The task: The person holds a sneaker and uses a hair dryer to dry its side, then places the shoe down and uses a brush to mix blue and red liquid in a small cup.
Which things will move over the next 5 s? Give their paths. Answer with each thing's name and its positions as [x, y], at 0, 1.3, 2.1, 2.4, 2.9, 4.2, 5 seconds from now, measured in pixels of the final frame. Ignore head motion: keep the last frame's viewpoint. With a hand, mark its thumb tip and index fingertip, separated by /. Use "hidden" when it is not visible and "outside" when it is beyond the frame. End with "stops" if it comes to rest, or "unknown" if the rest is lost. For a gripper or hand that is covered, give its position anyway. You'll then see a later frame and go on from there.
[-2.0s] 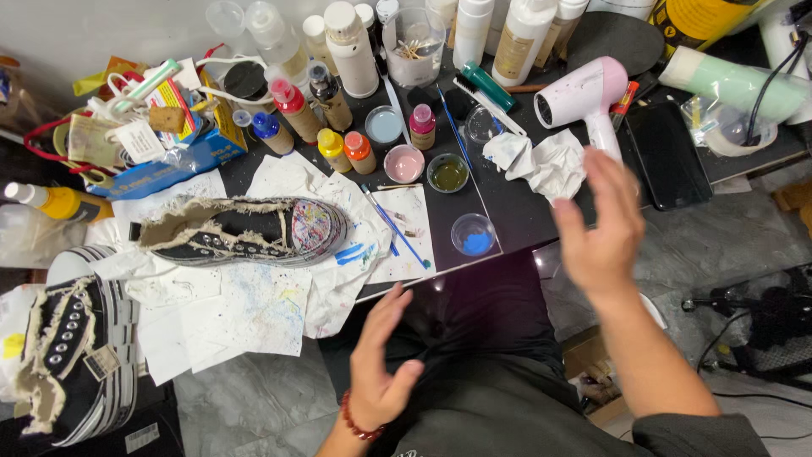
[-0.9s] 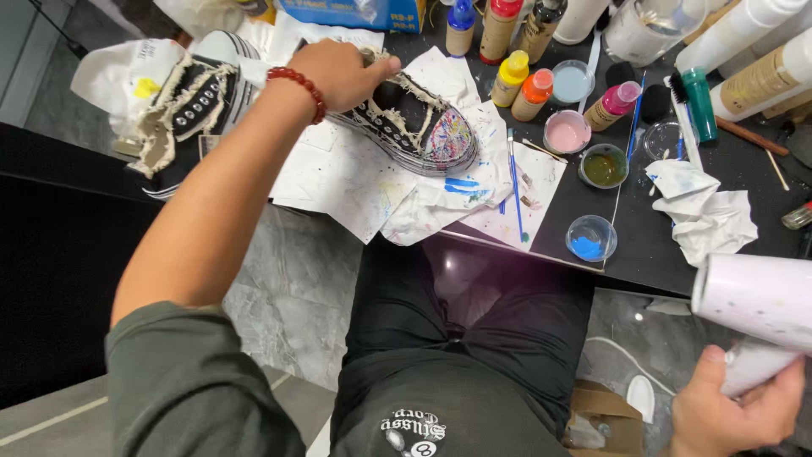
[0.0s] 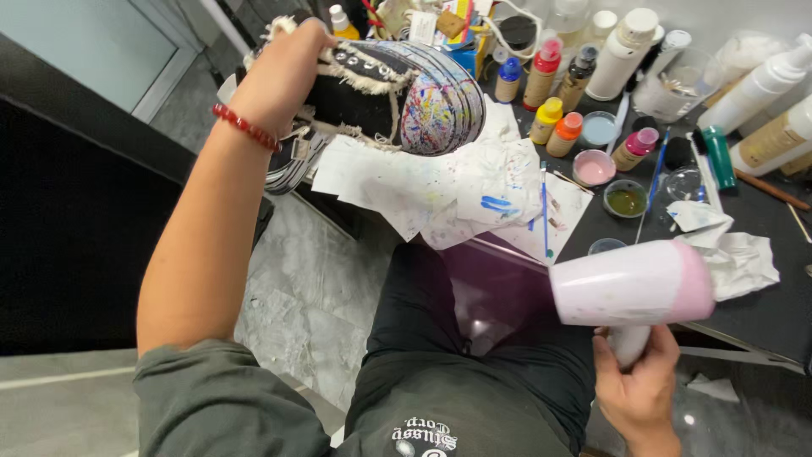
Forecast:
paint-splattered black sneaker: [374, 91] [270, 286] [293, 283] [304, 285] [321, 289] [275, 314] [266, 304]
pink and white hair dryer: [631, 289] [381, 234] [375, 256] [370, 264] [389, 226] [325, 271] [309, 292]
left hand: [318, 38]/[337, 50] [218, 352]/[253, 283] [249, 317]/[291, 280] [258, 309]/[302, 274] [288, 305]/[323, 286] [338, 307]/[322, 276] [347, 310]/[328, 275]
right hand: [597, 339]/[632, 313] [393, 268]/[400, 241] [384, 269]/[392, 243] [390, 275]/[389, 244] [397, 255]/[406, 231] [348, 291]/[339, 268] [336, 298]/[325, 276]

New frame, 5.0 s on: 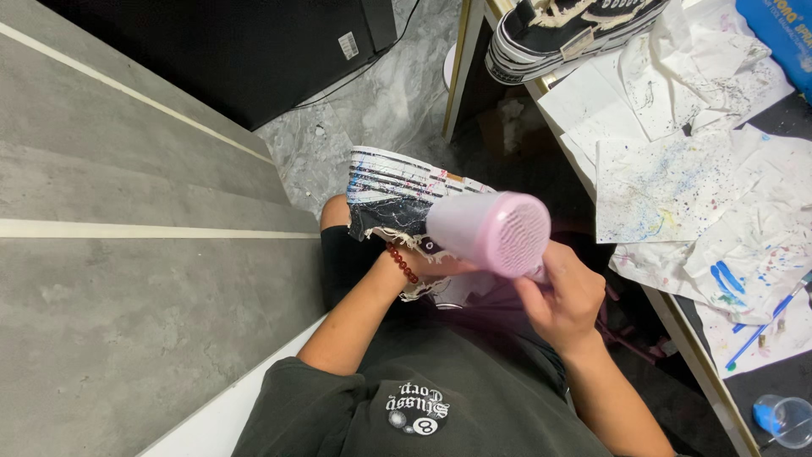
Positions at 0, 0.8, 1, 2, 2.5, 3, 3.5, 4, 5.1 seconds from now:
paint-splattered black sneaker: [403, 197] [445, 240] [430, 229] [437, 196] [454, 190] [437, 179] [423, 178] [414, 172] [434, 189]
pink and white hair dryer: [491, 234] [478, 182] [483, 202] [586, 250] [499, 298] [632, 188] [550, 243] [546, 249] [559, 237]
left hand: [487, 266]/[484, 216] [500, 291]/[499, 255] [501, 286]/[497, 250] [381, 195]/[436, 189] [377, 177]/[457, 170] [350, 165]/[426, 165] [322, 158]/[410, 135] [310, 168]/[393, 131] [348, 173]/[424, 160]
right hand: [516, 261]/[534, 237] [511, 227]/[536, 186] [523, 233]/[544, 193] [580, 274]/[611, 257] [531, 301]/[559, 271] [590, 237]/[630, 217] [536, 271]/[544, 247] [529, 271]/[541, 244] [540, 265]/[559, 237]

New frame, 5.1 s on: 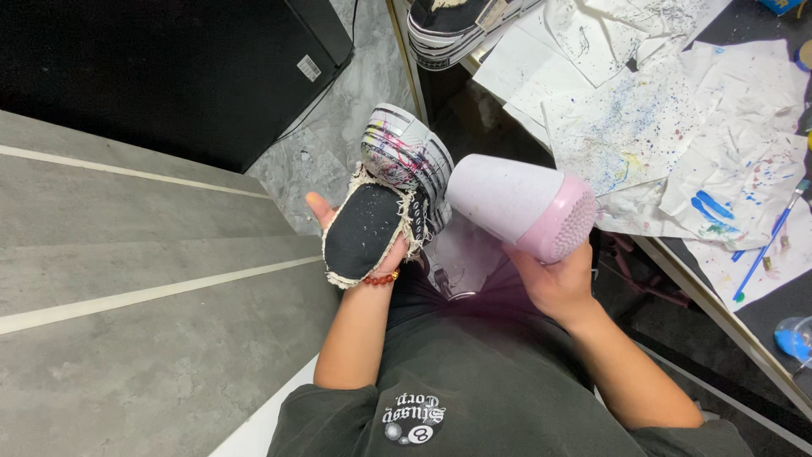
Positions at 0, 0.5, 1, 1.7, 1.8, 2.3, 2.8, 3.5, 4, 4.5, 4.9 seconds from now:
paint-splattered black sneaker: [391, 193] [415, 214] [460, 221] [444, 224] [438, 234] [430, 243] [419, 232] [440, 223] [453, 226] [436, 237] [440, 232]
pink and white hair dryer: [521, 208] [534, 222] [605, 239] [641, 258] [626, 269] [615, 259] [585, 257] [616, 278] [604, 286] [637, 294] [629, 280]
left hand: [305, 200]/[370, 168] [354, 223]/[417, 197] [425, 247]/[471, 196] [474, 303]/[474, 224] [475, 306]/[479, 233] [485, 310]/[488, 241] [487, 304]/[488, 246] [443, 256]/[464, 218] [412, 251]/[456, 216] [362, 249]/[419, 235] [362, 233]/[422, 215]
right hand: [511, 240]/[521, 209] [539, 250]/[570, 209] [602, 276]/[625, 247] [633, 275]/[647, 257] [634, 278]/[652, 260] [626, 275]/[644, 258] [605, 275]/[621, 260] [624, 281]/[654, 254] [611, 274]/[641, 255] [602, 280]/[630, 264] [602, 268]/[631, 252]

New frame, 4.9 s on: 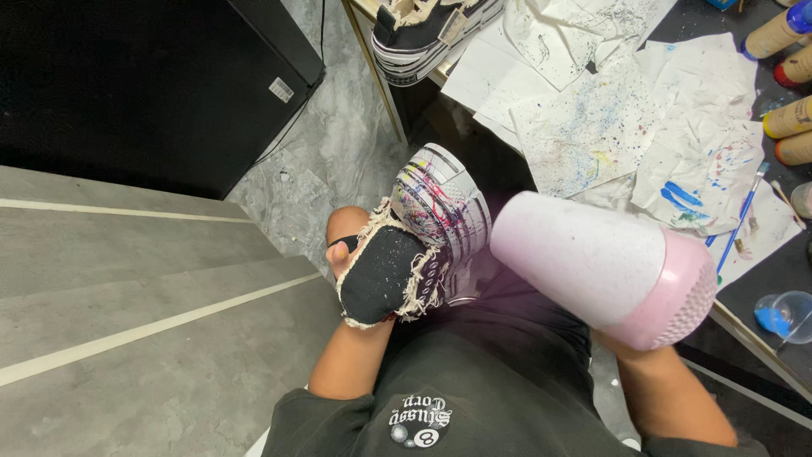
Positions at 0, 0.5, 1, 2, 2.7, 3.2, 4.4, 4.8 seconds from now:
paint-splattered black sneaker: [416, 235] [407, 220] [403, 210] [409, 216] [396, 201] [392, 203] [385, 190] [387, 192]
pink and white hair dryer: [604, 270] [550, 111] [533, 161] [526, 179] [505, 301] [505, 263] [476, 302] [476, 287]
left hand: [337, 242]/[396, 220] [327, 202]/[387, 174] [326, 190]/[385, 161] [333, 192]/[395, 177] [319, 186]/[378, 152] [318, 183]/[378, 154] [297, 191]/[360, 152] [302, 197]/[371, 164]
right hand: [577, 260]/[604, 242] [563, 173]/[600, 127] [554, 201]/[578, 175] [556, 201]/[572, 181] [528, 297]/[533, 275] [525, 272]/[531, 250] [503, 299]/[501, 275] [506, 275]/[509, 247]

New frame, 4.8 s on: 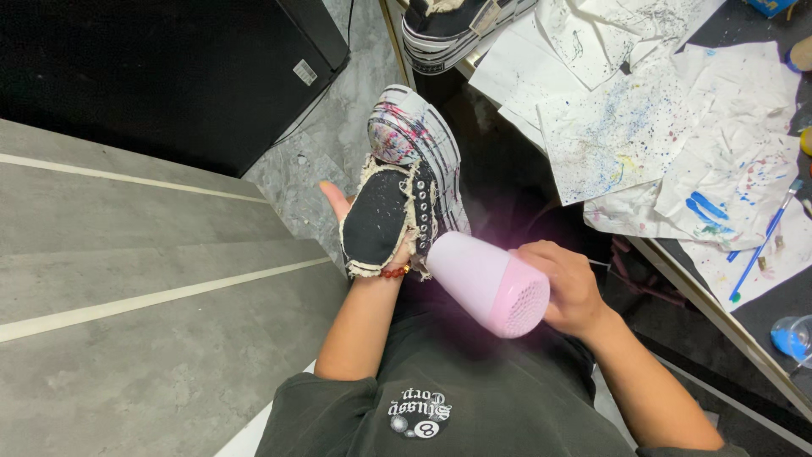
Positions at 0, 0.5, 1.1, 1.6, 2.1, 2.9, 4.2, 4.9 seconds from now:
paint-splattered black sneaker: [403, 184] [423, 184] [421, 191] [398, 193] [408, 209] [417, 240] [430, 201] [412, 183]
pink and white hair dryer: [488, 284] [487, 286] [557, 221] [567, 235] [534, 243] [524, 194] [539, 244] [558, 210]
left hand: [319, 185]/[390, 155] [335, 203]/[420, 166] [361, 236]/[426, 182] [425, 245]/[431, 206] [409, 207]/[426, 180] [414, 259]/[435, 243] [401, 220]/[416, 182] [386, 206]/[419, 171]
right hand: [519, 274]/[524, 246] [531, 273]/[533, 242] [567, 232]/[588, 200] [577, 245]/[594, 213] [557, 268]/[565, 242] [533, 250]/[534, 222] [499, 281]/[483, 233] [543, 244]/[552, 207]

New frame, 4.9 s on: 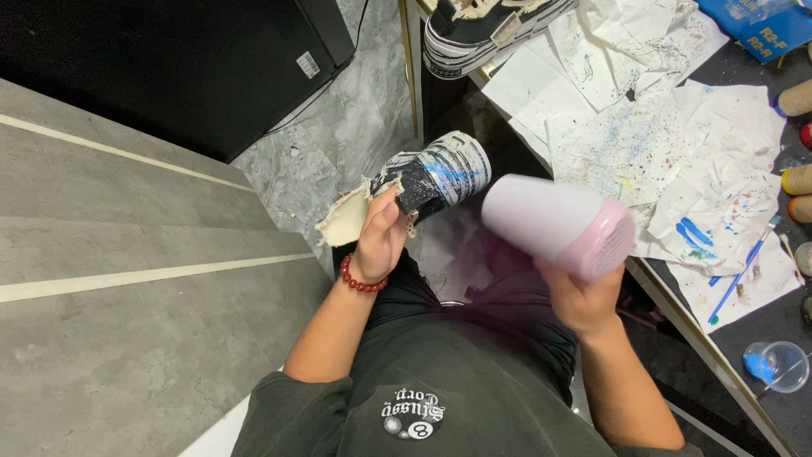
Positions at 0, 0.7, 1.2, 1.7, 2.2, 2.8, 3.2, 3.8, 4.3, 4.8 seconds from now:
paint-splattered black sneaker: [419, 184] [424, 202] [426, 215] [432, 225] [439, 234] [440, 240] [436, 229] [435, 188] [456, 188] [456, 184]
pink and white hair dryer: [558, 227] [531, 249] [519, 272] [512, 265] [520, 271] [509, 294] [590, 245] [528, 260] [529, 263] [542, 255]
left hand: [391, 203]/[426, 172] [416, 210]/[416, 229] [421, 205]/[408, 230] [417, 217]/[418, 236] [385, 240]/[411, 251] [385, 252]/[398, 254] [417, 205]/[445, 220] [352, 158]/[434, 152] [375, 173]/[453, 157] [382, 191]/[455, 163]
right hand: [541, 258]/[553, 223] [541, 273]/[544, 254] [535, 297]/[536, 282] [528, 296]/[528, 279] [526, 298]/[525, 278] [515, 315]/[514, 288] [561, 263]/[565, 255] [528, 285]/[532, 263] [522, 279]/[536, 254] [529, 278]/[541, 254]

